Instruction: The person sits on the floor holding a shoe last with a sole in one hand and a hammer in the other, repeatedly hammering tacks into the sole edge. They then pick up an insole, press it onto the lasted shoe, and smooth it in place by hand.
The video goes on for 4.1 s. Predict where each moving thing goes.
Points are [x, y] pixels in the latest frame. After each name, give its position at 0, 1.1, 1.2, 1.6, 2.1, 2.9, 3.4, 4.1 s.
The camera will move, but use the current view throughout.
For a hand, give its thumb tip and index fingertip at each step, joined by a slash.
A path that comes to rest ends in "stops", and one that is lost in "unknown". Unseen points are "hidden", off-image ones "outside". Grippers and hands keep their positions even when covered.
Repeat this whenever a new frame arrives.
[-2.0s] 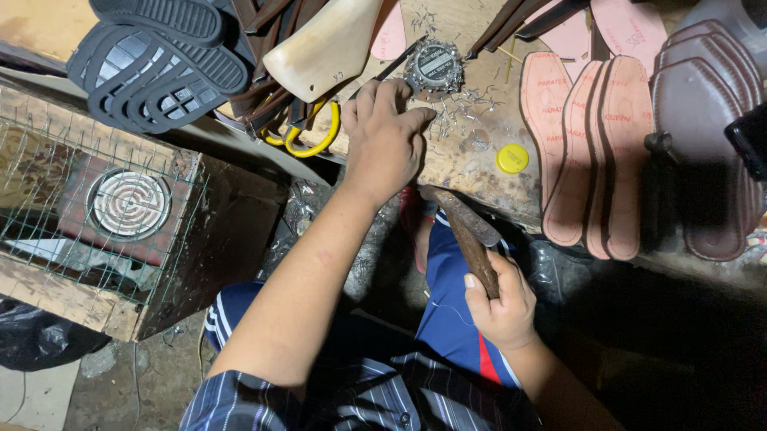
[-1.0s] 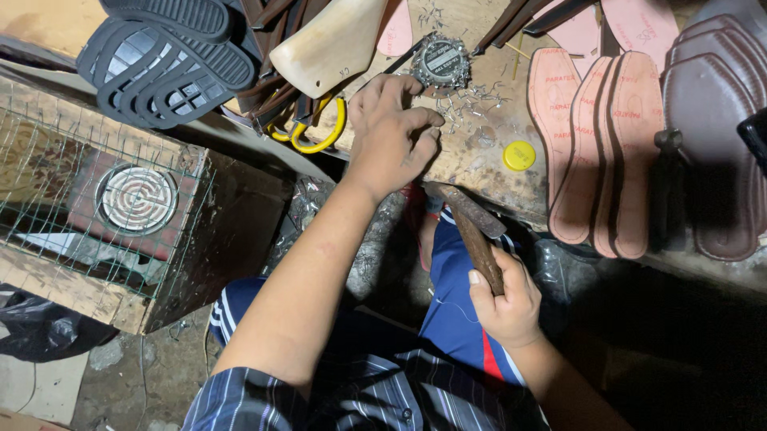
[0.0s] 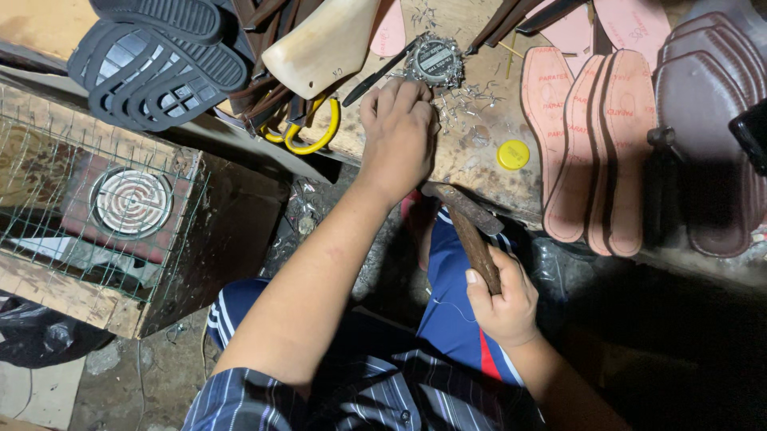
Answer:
left hand: [429, 125]/[432, 110] [482, 111]/[485, 108] [479, 112]/[488, 106] [461, 124]/[464, 121] [468, 134]/[472, 128] [458, 108]/[460, 99] [452, 125]/[457, 119] [466, 124]/[464, 111]

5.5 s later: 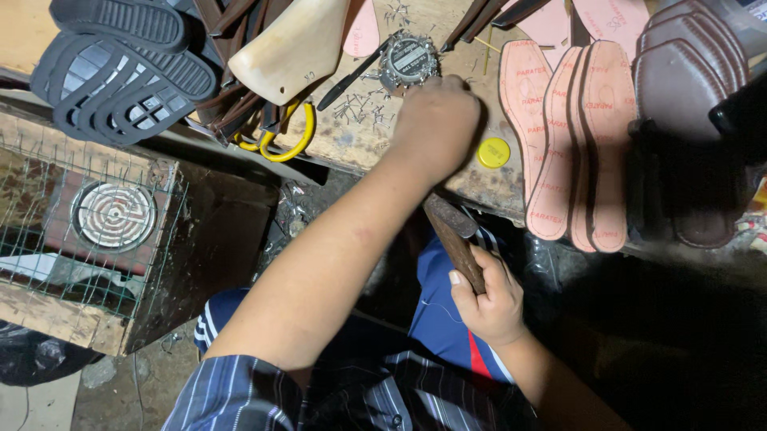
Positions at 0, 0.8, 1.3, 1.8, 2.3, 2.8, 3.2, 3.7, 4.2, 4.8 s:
wooden-handled cobbler's hammer: [454, 241] [449, 237] [452, 237] [451, 237] [456, 236] [460, 234] [458, 194] [444, 181] [463, 171] [450, 166]
left hand: [453, 121]/[455, 110] [447, 136]/[447, 127] [455, 123]/[457, 112] [399, 145]/[411, 134] [376, 144]/[386, 125] [393, 141]/[378, 131] [396, 134]/[381, 127] stops
right hand: [455, 273]/[469, 247] [454, 272]/[469, 246] [455, 272]/[471, 245] [456, 271]/[469, 247] [459, 270]/[472, 246] [464, 270]/[475, 246] [458, 240]/[477, 206] [449, 228]/[463, 188] [469, 221]/[490, 182] [458, 221]/[477, 177]

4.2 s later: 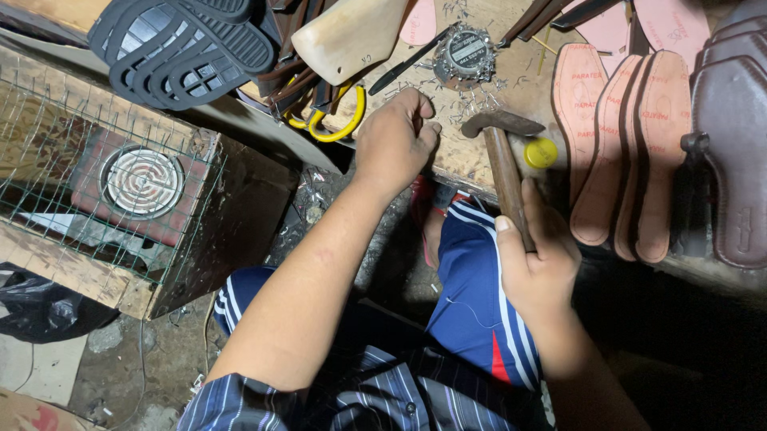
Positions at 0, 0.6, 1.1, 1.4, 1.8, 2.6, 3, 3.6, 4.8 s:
wooden-handled cobbler's hammer: [503, 170] [492, 163] [488, 164] [490, 166] [461, 247] [486, 230] stops
left hand: [432, 126]/[422, 117] [433, 130]/[423, 116] [432, 131]/[424, 114] [429, 130]/[425, 121] [430, 131]/[428, 130] [464, 125]/[463, 127] [457, 123]/[468, 112] [451, 115]/[451, 112] [475, 117]/[484, 109]
right hand: [503, 221]/[530, 183] [494, 219]/[519, 177] [491, 216]/[515, 177] [496, 223]/[516, 185] [476, 286]/[484, 262] [488, 266]/[493, 250] stops

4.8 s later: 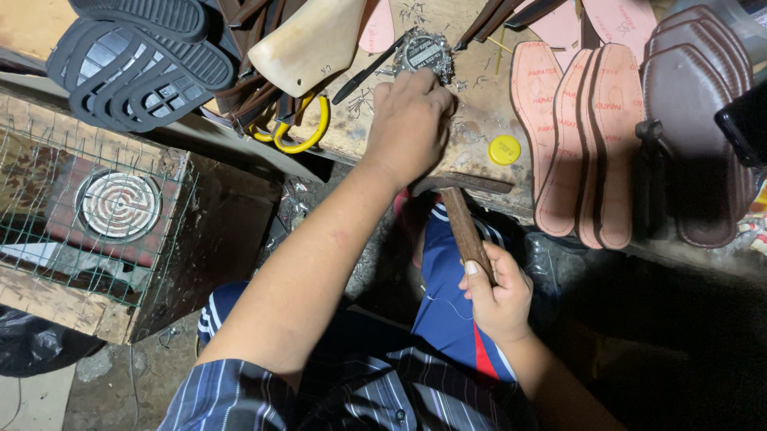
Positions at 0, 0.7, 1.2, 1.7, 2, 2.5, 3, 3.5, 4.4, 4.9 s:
wooden-handled cobbler's hammer: [463, 225] [461, 225] [460, 226] [461, 226] [460, 224] [460, 222] [461, 223] [462, 221] [478, 223] [473, 195]
left hand: [443, 118]/[451, 110] [443, 122]/[445, 114] [447, 123]/[458, 115] [438, 115]/[446, 107] [427, 119]/[430, 111] [414, 127]/[416, 120] [430, 124]/[441, 115] [394, 148]/[394, 138] [409, 144]/[401, 137] [416, 144]/[403, 130]
right hand: [470, 263]/[472, 246] [468, 264]/[472, 245] [468, 264]/[472, 246] [469, 265]/[471, 247] [467, 262]/[469, 245] [467, 260]/[470, 243] [466, 260]/[468, 245] [468, 260]/[472, 244] [481, 264]/[486, 243] [475, 246]/[497, 207]

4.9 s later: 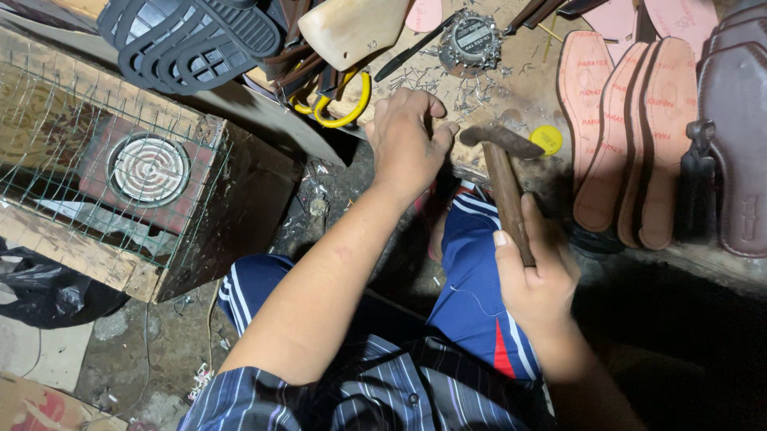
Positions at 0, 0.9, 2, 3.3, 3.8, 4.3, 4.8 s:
wooden-handled cobbler's hammer: [505, 187] [501, 174] [506, 173] [502, 219] [489, 231] [483, 234] [483, 236]
left hand: [449, 131]/[437, 116] [450, 131]/[437, 115] [442, 135]/[437, 117] [442, 137]/[447, 129] [440, 141]/[445, 122] [446, 112]/[445, 98] [437, 106]/[444, 93]
right hand: [502, 238]/[528, 201] [505, 229]/[523, 188] [506, 226]/[530, 189] [501, 261]/[522, 225] [493, 269]/[511, 242] [484, 270]/[503, 242] [486, 271]/[504, 243]

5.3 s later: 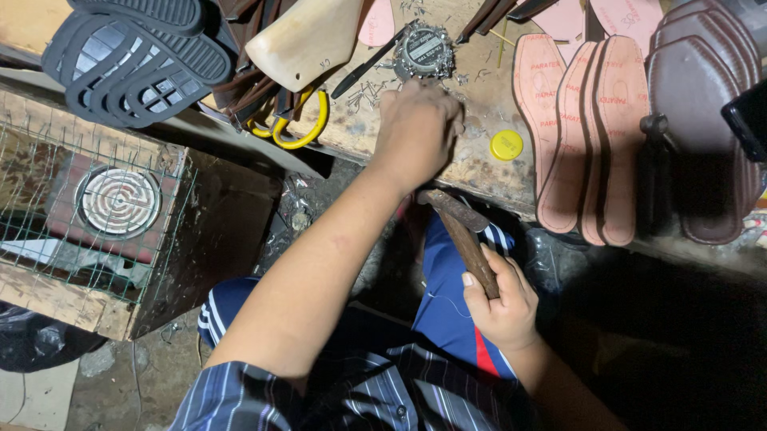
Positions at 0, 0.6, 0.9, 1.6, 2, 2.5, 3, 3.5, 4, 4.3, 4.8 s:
wooden-handled cobbler's hammer: [464, 241] [464, 240] [464, 240] [468, 237] [466, 235] [470, 233] [451, 193] [456, 188] [460, 190] [451, 188] [465, 187]
left hand: [448, 126]/[456, 129] [428, 122]/[434, 106] [442, 133]/[441, 120] [397, 149]/[396, 141] [390, 140]/[391, 129] [399, 145]/[389, 130] [396, 137]/[393, 130] [398, 142]/[395, 137] [401, 142]/[396, 139] [401, 143]/[396, 139] [397, 138]/[398, 138]
right hand: [467, 274]/[485, 245] [470, 275]/[486, 246] [471, 273]/[486, 246] [471, 271]/[486, 245] [469, 270]/[484, 243] [473, 268]/[490, 238] [456, 240]/[471, 199] [463, 233]/[477, 193] [467, 238]/[483, 197] [459, 237]/[472, 196] [470, 237]/[486, 196]

